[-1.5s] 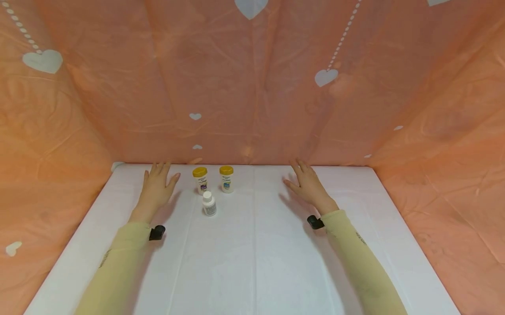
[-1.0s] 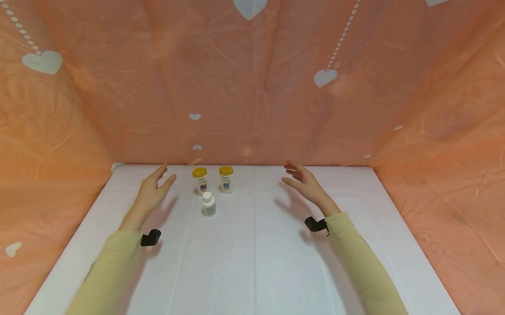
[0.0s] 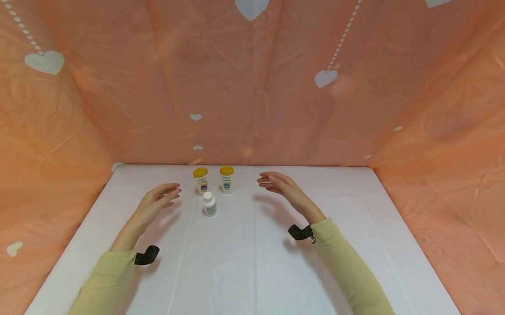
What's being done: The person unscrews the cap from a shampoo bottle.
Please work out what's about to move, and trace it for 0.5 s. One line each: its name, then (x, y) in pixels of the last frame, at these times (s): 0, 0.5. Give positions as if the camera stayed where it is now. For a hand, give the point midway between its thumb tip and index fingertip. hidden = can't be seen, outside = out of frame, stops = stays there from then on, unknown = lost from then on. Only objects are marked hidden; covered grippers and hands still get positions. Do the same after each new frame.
left hand: (176, 189) (189, 196)
right hand: (261, 177) (247, 181)

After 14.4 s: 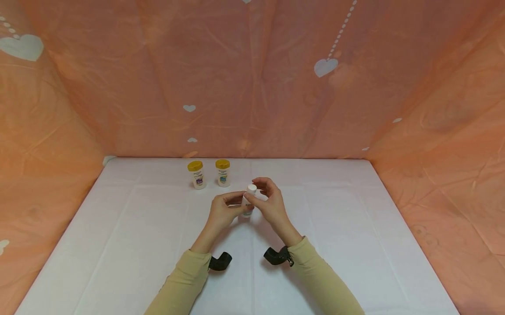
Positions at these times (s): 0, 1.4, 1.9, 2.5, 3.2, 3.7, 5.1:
small white bottle: (248, 203) (248, 204) (248, 205) (247, 203) (249, 197) (251, 194) (257, 179)
white screw cap: (252, 188) (253, 188) (258, 184) (262, 184) (272, 182) (275, 183) (272, 180)
left hand: (246, 200) (246, 201) (246, 202) (245, 200) (247, 195) (250, 192) (256, 177)
right hand: (246, 188) (247, 189) (252, 183) (257, 184) (267, 177) stops

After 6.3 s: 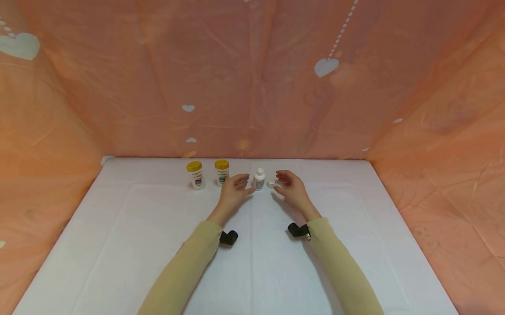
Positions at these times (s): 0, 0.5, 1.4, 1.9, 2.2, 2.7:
left hand: (249, 183) (244, 190) (217, 189) (216, 187) (216, 185) (217, 181)
right hand: (273, 180) (275, 174) (253, 171) (243, 172) (239, 171) (233, 173)

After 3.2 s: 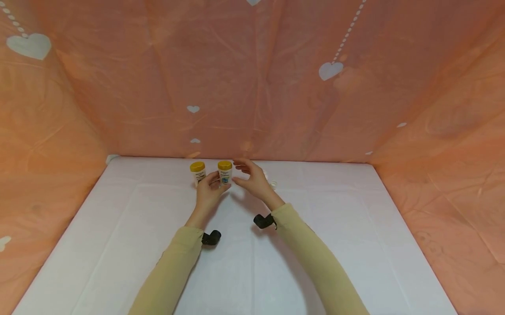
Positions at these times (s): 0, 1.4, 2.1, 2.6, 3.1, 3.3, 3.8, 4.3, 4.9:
yellow-lidded white bottle with teal label: (225, 173) (227, 177) (241, 184) (248, 197) (255, 200) (255, 198) (258, 195) (256, 195) (255, 200)
left hand: (222, 178) (224, 180) (238, 188) (246, 199) (252, 202) (252, 201) (257, 198) (253, 198) (254, 203)
right hand: (231, 169) (225, 171) (240, 178) (248, 188) (259, 189) (260, 189) (259, 186) (255, 185) (255, 191)

